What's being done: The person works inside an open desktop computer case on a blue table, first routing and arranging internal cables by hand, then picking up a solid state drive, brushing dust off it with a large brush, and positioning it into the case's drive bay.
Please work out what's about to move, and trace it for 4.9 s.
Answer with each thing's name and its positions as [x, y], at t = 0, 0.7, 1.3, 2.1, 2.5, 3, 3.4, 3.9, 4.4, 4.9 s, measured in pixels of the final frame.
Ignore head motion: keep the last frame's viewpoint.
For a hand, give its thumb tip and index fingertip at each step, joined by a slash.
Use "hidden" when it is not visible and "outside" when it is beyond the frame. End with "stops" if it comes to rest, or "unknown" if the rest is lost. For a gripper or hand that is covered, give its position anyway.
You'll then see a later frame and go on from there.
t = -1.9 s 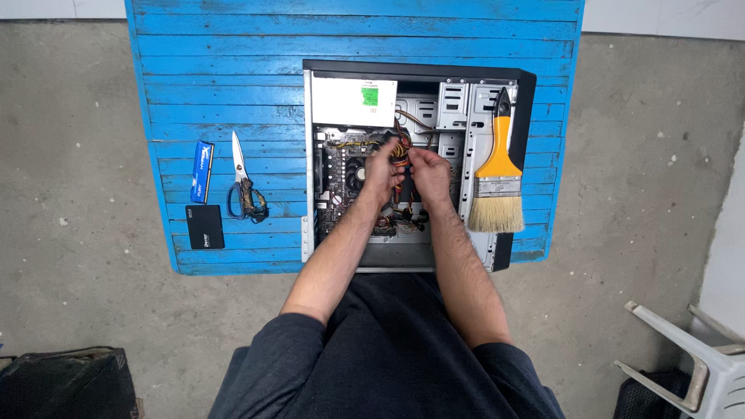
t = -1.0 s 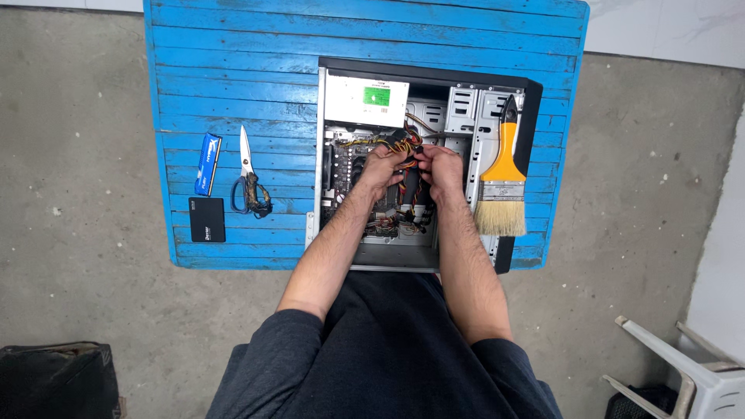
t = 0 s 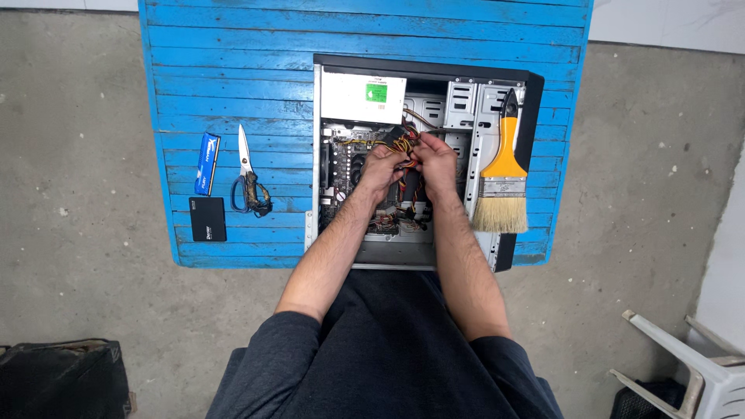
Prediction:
left hand: [405, 153]/[404, 153] [382, 143]/[391, 141] [387, 148]/[388, 151] [386, 147]/[389, 146] [388, 151]/[387, 145] [385, 148]/[388, 145] [383, 146]/[384, 150] [385, 145]/[378, 144] [385, 140]/[383, 142] [379, 141]/[380, 144]
right hand: [418, 146]/[419, 136] [399, 143]/[405, 138] [403, 139]/[405, 137] [407, 136]/[405, 136] [398, 142]/[409, 135] [398, 143]/[396, 141] [394, 148]/[401, 140] [393, 155]/[400, 139] stops

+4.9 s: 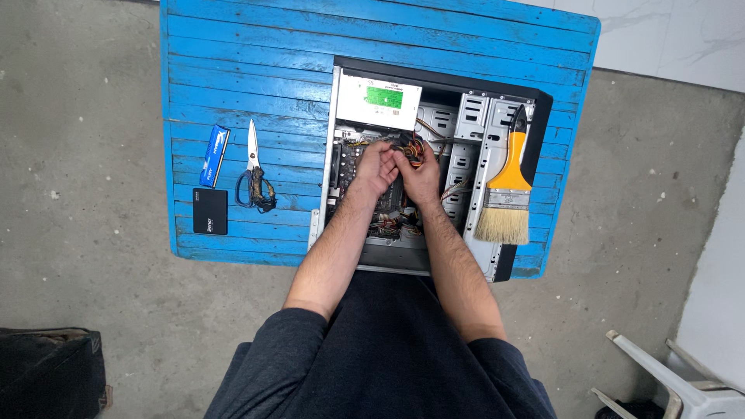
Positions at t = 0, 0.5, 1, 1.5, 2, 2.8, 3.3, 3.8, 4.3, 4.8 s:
right hand: [397, 154]/[410, 142] [404, 141]/[408, 148] [408, 142]/[404, 148] [410, 138]/[404, 148] [402, 137]/[401, 147] [408, 134]/[404, 151] [413, 133]/[402, 150] [402, 136]/[396, 147] [395, 142]/[407, 153] [400, 136]/[407, 149]

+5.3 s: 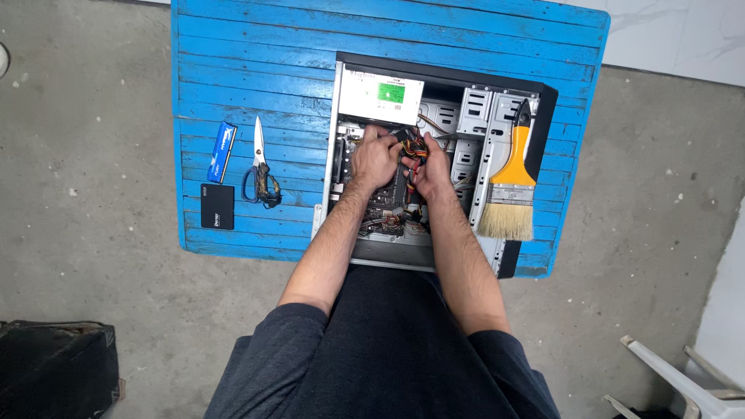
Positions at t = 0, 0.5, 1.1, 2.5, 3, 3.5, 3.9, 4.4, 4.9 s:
yellow-handled paintbrush: [512, 178] [512, 178] [512, 178] [438, 194] [450, 181] [432, 192] [449, 184] [512, 204] [514, 254]
bunch of thin wires with black connectors: hidden hidden hidden [411, 227] [411, 227] [411, 227] [411, 227] [411, 227] [430, 193]
left hand: [399, 147]/[394, 143] [399, 146]/[393, 149] [391, 148]/[387, 141] [365, 204]/[365, 195] [363, 206]/[363, 197] [364, 208]/[365, 198] [362, 207]/[364, 197] [399, 214]/[400, 202] [430, 203]/[426, 209]
right hand: [428, 133]/[413, 141] [411, 138]/[410, 144] [450, 145]/[436, 150] [432, 201]/[442, 177] [438, 191]/[447, 183] [433, 201]/[441, 189] [443, 198]/[452, 187] [512, 217]/[538, 206] [523, 266]/[538, 253]

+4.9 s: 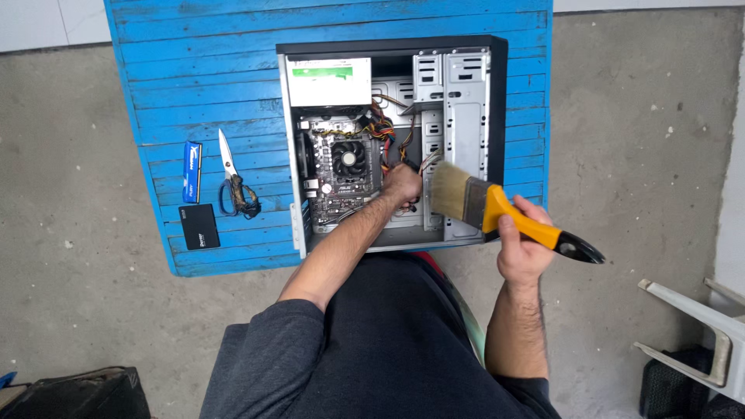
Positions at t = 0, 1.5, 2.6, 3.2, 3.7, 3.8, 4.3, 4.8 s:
yellow-handled paintbrush: [498, 209] [430, 184] [471, 143] stops
bunch of thin wires with black connectors: [411, 170] [400, 203] [415, 175] [401, 167] [395, 166] [397, 166] [405, 170] [406, 163]
left hand: [414, 181]/[413, 188] [387, 183]/[395, 186] [419, 190]/[420, 181] [410, 199]/[407, 196] [395, 210]/[394, 199] [396, 210]/[394, 199] [395, 203]/[393, 194] [397, 177]/[395, 167]
right hand: [506, 218]/[519, 202] [438, 184]/[441, 172] [431, 198]/[436, 179] [401, 159]/[411, 146] [400, 166]/[401, 157] [400, 177]/[400, 173] [408, 180]/[413, 168] [408, 175]/[411, 165]

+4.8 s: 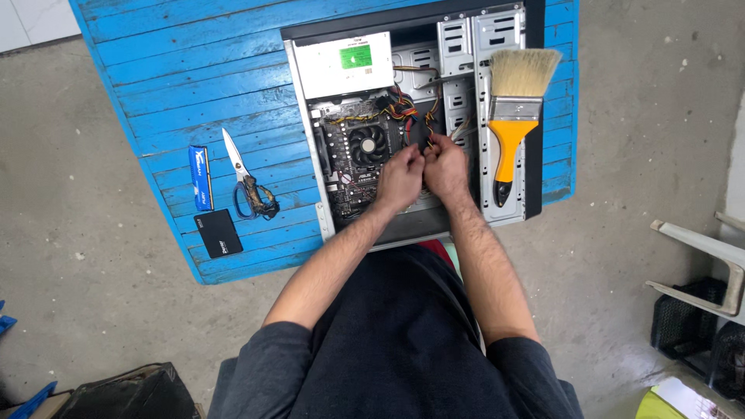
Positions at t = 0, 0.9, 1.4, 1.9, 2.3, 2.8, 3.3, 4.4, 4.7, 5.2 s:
bunch of thin wires with black connectors: [431, 142] [434, 152] [426, 150] [430, 151] [431, 152] [432, 155] [429, 157] stops
left hand: [420, 157]/[416, 145] [425, 137]/[424, 125] [421, 131]/[421, 119] [425, 136]/[428, 129] [430, 124]/[436, 130] [435, 149]/[430, 148] [430, 153]/[424, 146] [419, 146]/[419, 138] [423, 135]/[426, 141] [418, 127]/[415, 135]
right hand: [431, 151]/[432, 139] [431, 201]/[440, 167] [411, 209]/[416, 180] [411, 209]/[414, 180] [412, 207]/[416, 181] [416, 204]/[419, 182] [418, 205]/[421, 183] [418, 171]/[422, 159] [421, 173]/[424, 159] [431, 164]/[427, 161]

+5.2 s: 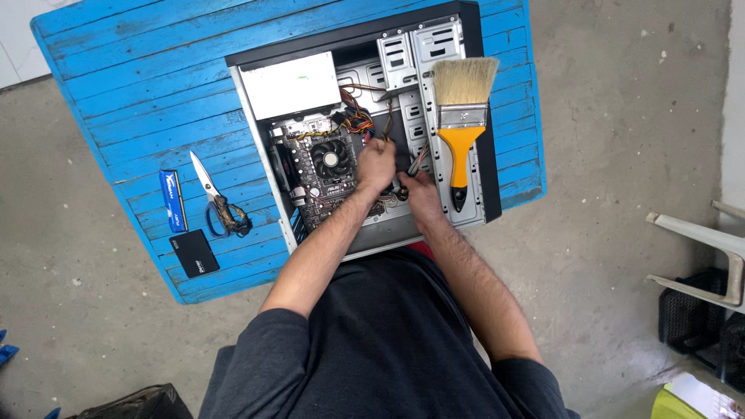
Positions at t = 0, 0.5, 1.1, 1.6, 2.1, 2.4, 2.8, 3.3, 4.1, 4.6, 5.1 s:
left hand: [389, 140]/[389, 149] [384, 156]/[392, 157] [393, 146]/[398, 145] [398, 174]/[398, 145] [398, 171]/[400, 157] [399, 169]/[402, 154] [397, 168]/[401, 151] [410, 164]/[398, 153] [401, 146]/[396, 155] [408, 152]/[396, 161] [409, 160]/[403, 164]
right hand: [404, 176]/[401, 173] [407, 166]/[401, 164] [416, 158]/[400, 159] [403, 173]/[396, 158] [409, 161]/[405, 160] [408, 162]/[409, 154] [412, 159]/[407, 154] [407, 162]/[411, 159] [418, 157]/[412, 152] stops

